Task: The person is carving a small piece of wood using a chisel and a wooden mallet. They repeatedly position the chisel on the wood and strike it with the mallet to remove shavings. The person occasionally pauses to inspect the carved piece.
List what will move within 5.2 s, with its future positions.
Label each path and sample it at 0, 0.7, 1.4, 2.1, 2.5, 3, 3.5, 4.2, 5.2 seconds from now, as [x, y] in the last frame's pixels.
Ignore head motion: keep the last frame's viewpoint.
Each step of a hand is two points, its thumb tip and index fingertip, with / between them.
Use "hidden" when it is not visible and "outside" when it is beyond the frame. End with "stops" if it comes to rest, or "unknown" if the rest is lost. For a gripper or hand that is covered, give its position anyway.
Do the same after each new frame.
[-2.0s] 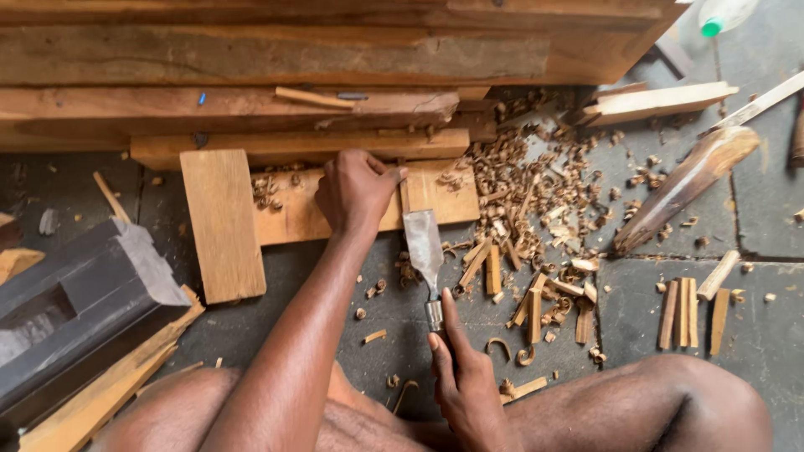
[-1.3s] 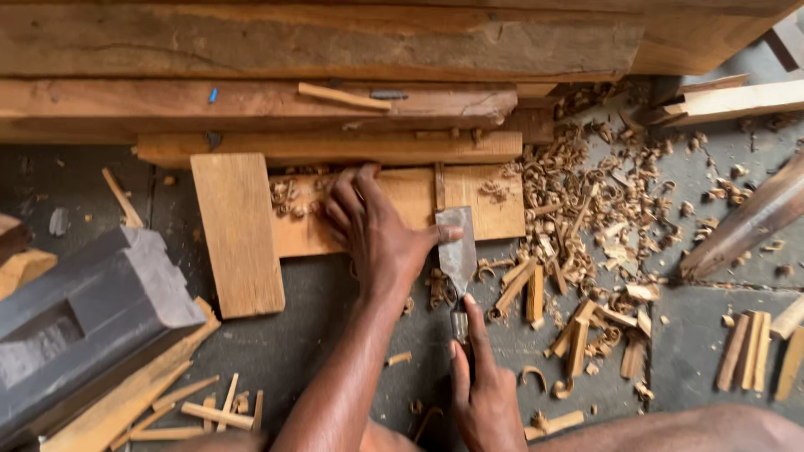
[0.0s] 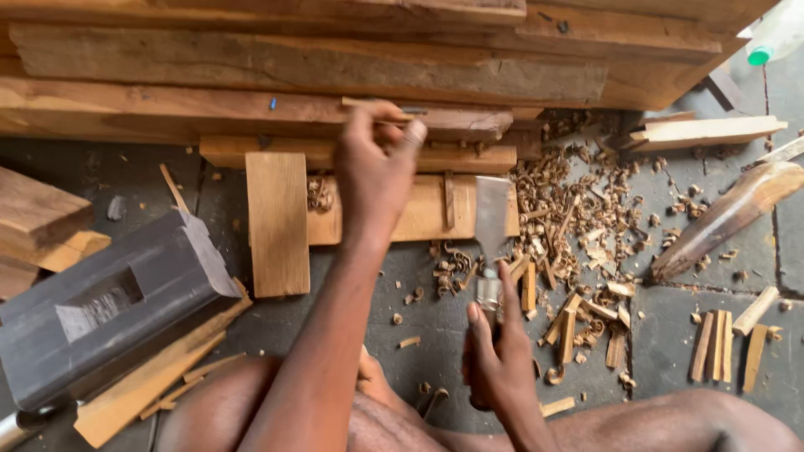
wide steel chisel with wooden handle: [490, 266] [473, 306] [461, 247] [508, 299] [494, 298] [474, 305] [463, 266] [463, 255] [554, 273]
small thin wooden strip: [448, 201] [452, 199] [452, 171] [462, 203] [462, 206] [464, 202] [474, 203] stops
left hand: [417, 127]/[396, 117] [457, 214]/[434, 189] [465, 187]/[400, 171] [461, 205]/[447, 194] [444, 204]/[438, 198] [444, 200]/[435, 187] [470, 242]/[406, 178] [461, 209]/[409, 158] [434, 136]/[413, 133]
right hand: [470, 308]/[503, 264] [470, 353]/[486, 304] [454, 281]/[477, 239] [492, 347]/[520, 297] [484, 351]/[512, 293] [475, 351]/[488, 300] [466, 306]/[476, 263] [460, 286]/[476, 244] [519, 333]/[527, 305]

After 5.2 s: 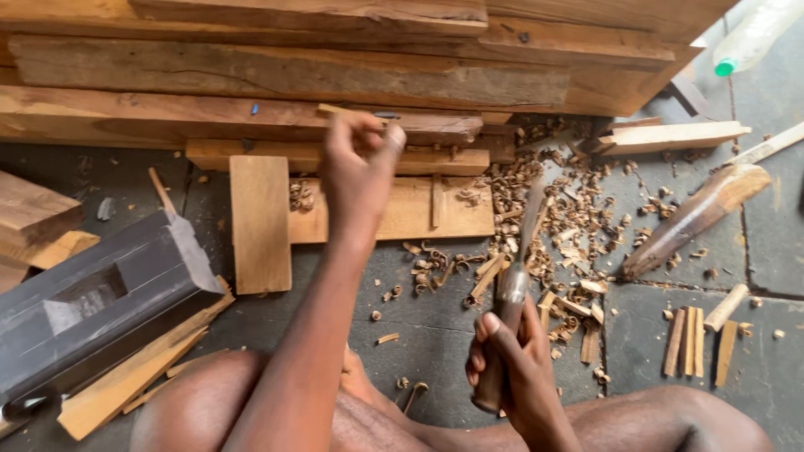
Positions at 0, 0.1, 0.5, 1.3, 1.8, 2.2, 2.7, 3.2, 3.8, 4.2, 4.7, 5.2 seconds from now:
wide steel chisel with wooden handle: [518, 264] [504, 287] [468, 302] [455, 294] [446, 270] [453, 241] [469, 294] [450, 300] [443, 256] [458, 264] [461, 298] [454, 299]
left hand: [400, 139]/[381, 137] [429, 182]/[420, 183] [435, 205]/[424, 210] [456, 248]/[394, 175] [438, 205]/[379, 183] [422, 198]/[376, 172] [439, 198]/[413, 190] [450, 233]/[410, 182] [448, 211]/[397, 190] [420, 218]/[385, 179] [413, 218]/[434, 203] [447, 257]/[421, 191]
right hand: [486, 321]/[496, 296] [483, 349]/[511, 300] [466, 359]/[484, 306] [454, 345]/[469, 297] [441, 302]/[458, 259] [450, 282]/[467, 246] [464, 348]/[482, 300] [450, 345]/[462, 296] [439, 293]/[451, 254] [454, 297]/[472, 257] [459, 350]/[474, 302] [455, 350]/[467, 299]

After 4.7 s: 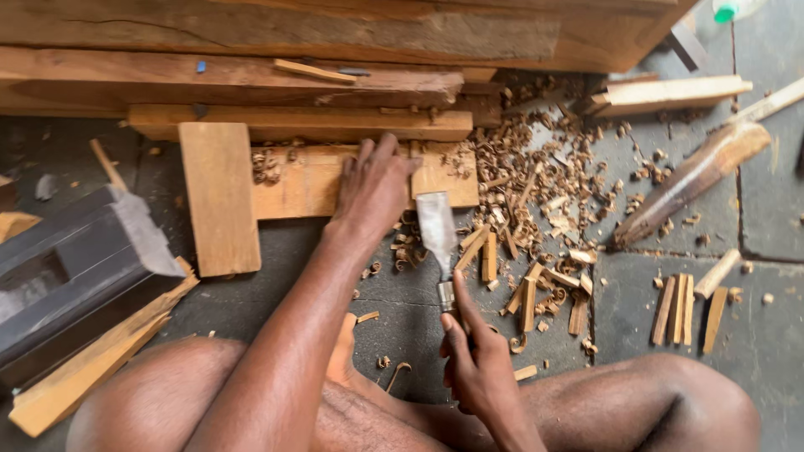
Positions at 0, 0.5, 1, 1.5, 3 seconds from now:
wide steel chisel with wooden handle: [445, 269] [437, 270] [430, 240] [420, 206] [453, 233]
small thin wooden strip: [415, 168] [414, 148] [414, 148] [414, 148] [410, 160]
left hand: [394, 186]/[417, 168] [431, 227]/[402, 156] [431, 181]/[369, 136] [420, 160]/[363, 120] [406, 173]/[397, 157]
right hand: [442, 322]/[458, 273] [437, 322]/[450, 270] [431, 280]/[440, 237] [417, 246]/[430, 202] [449, 283]/[476, 234]

